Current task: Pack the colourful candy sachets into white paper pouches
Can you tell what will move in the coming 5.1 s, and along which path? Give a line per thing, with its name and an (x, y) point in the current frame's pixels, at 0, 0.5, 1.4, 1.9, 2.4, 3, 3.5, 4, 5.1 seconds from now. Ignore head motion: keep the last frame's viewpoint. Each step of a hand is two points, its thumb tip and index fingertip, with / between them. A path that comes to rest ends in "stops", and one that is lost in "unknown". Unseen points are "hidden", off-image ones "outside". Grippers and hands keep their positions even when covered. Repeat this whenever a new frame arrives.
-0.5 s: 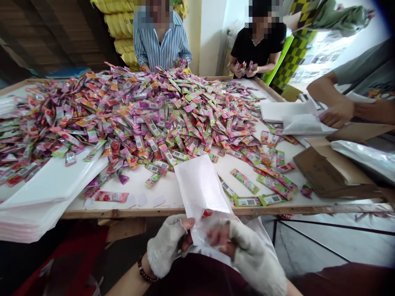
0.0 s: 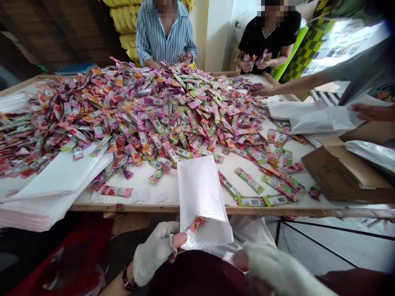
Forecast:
white padded pouch: (202, 201) (201, 206) (200, 189) (213, 138) (243, 96) stops
left hand: (187, 231)/(180, 248) (169, 226)/(172, 228) (177, 207)/(173, 213) (179, 174)/(180, 157) (207, 147)/(206, 139) (192, 185)/(197, 168) (182, 166)/(188, 165) (185, 162)/(188, 159) (189, 176)/(186, 170)
right hand: (250, 270)/(239, 265) (246, 261)/(229, 252) (224, 201)/(230, 201) (233, 135)/(225, 130) (204, 139)/(205, 133) (234, 177)/(234, 160) (232, 161)/(231, 161) (234, 155)/(236, 149) (227, 160)/(232, 157)

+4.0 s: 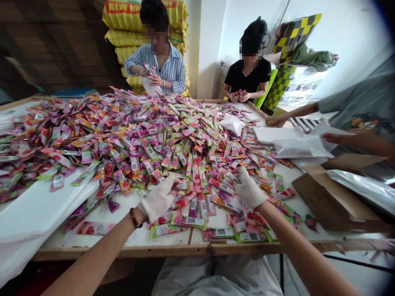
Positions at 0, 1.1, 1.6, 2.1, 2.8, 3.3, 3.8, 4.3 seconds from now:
bunch of colourful candy sachets: hidden (223, 182) (221, 182) (217, 184) (212, 188) (222, 182) (213, 193) (203, 206)
left hand: (179, 192)/(182, 189) (183, 207)/(180, 199) (190, 194)/(187, 187) (190, 180)/(189, 176) (192, 192)/(188, 187) (193, 192)/(193, 182) (188, 205)/(191, 199) (162, 209)/(161, 205)
right hand: (228, 182)/(230, 175) (222, 187)/(227, 183) (220, 187)/(222, 182) unknown

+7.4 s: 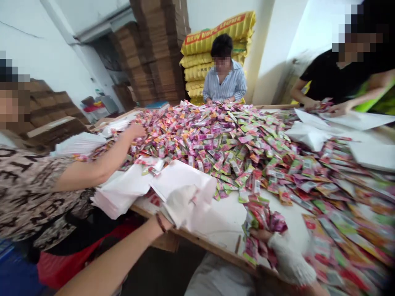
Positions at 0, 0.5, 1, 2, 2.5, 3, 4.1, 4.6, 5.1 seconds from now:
white padded pouch: hidden (211, 193) (212, 188) (209, 188) (231, 164) (266, 150) (255, 249) (244, 253) (245, 235)
bunch of colourful candy sachets: (262, 226) (244, 221) (256, 239) (262, 206) (269, 147) hidden hidden hidden hidden
right hand: (251, 228)/(259, 235) (251, 233)/(249, 213) (241, 216)/(245, 211) (257, 198)/(250, 193) (288, 142)/(293, 144) (306, 134)/(317, 140) outside outside unknown

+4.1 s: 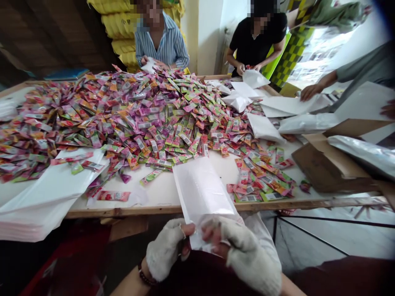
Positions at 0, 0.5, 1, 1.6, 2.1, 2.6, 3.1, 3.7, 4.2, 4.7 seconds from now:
white padded pouch: (204, 196) (198, 203) (196, 189) (206, 179) (253, 91) (259, 101) stops
bunch of colourful candy sachets: hidden hidden hidden hidden hidden hidden hidden (215, 178) (229, 183) (239, 169)
small handful of candy sachets: hidden hidden hidden hidden hidden hidden hidden (185, 176) (193, 186) (208, 182)
left hand: (194, 225)/(192, 244) (170, 223)/(170, 203) (175, 214)/(178, 215) (197, 222)/(195, 188) (186, 165)/(179, 154) (175, 168)/(174, 167) (198, 184)/(199, 184) (180, 171)/(183, 172) (188, 191)/(188, 186) (204, 184)/(207, 181)
right hand: (217, 246)/(220, 251) (264, 228)/(253, 215) unknown

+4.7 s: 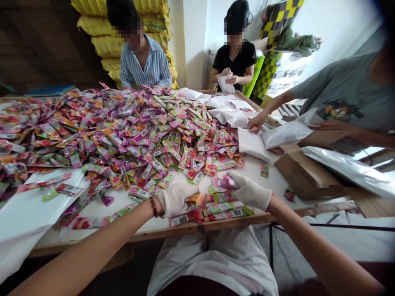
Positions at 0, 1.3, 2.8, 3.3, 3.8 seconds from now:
bunch of colourful candy sachets: (225, 183) (228, 176) (241, 173) (225, 191) (228, 175)
small handful of candy sachets: (195, 200) (216, 200) (184, 172) hidden hidden
left hand: (191, 202)/(193, 198) (210, 204)/(214, 198) (186, 179)/(188, 177) unknown
right hand: (230, 192)/(224, 178) (233, 184)/(226, 174) (233, 183)/(234, 181) (228, 199)/(228, 189) (229, 185)/(226, 178)

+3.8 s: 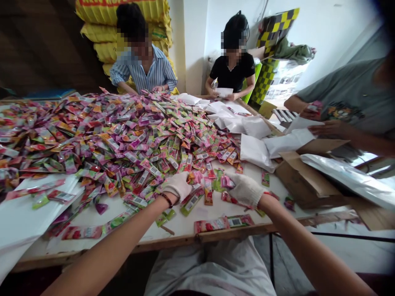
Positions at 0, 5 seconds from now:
bunch of colourful candy sachets: (227, 183) (215, 197)
right hand: (228, 193)/(225, 185) (210, 201)/(215, 193)

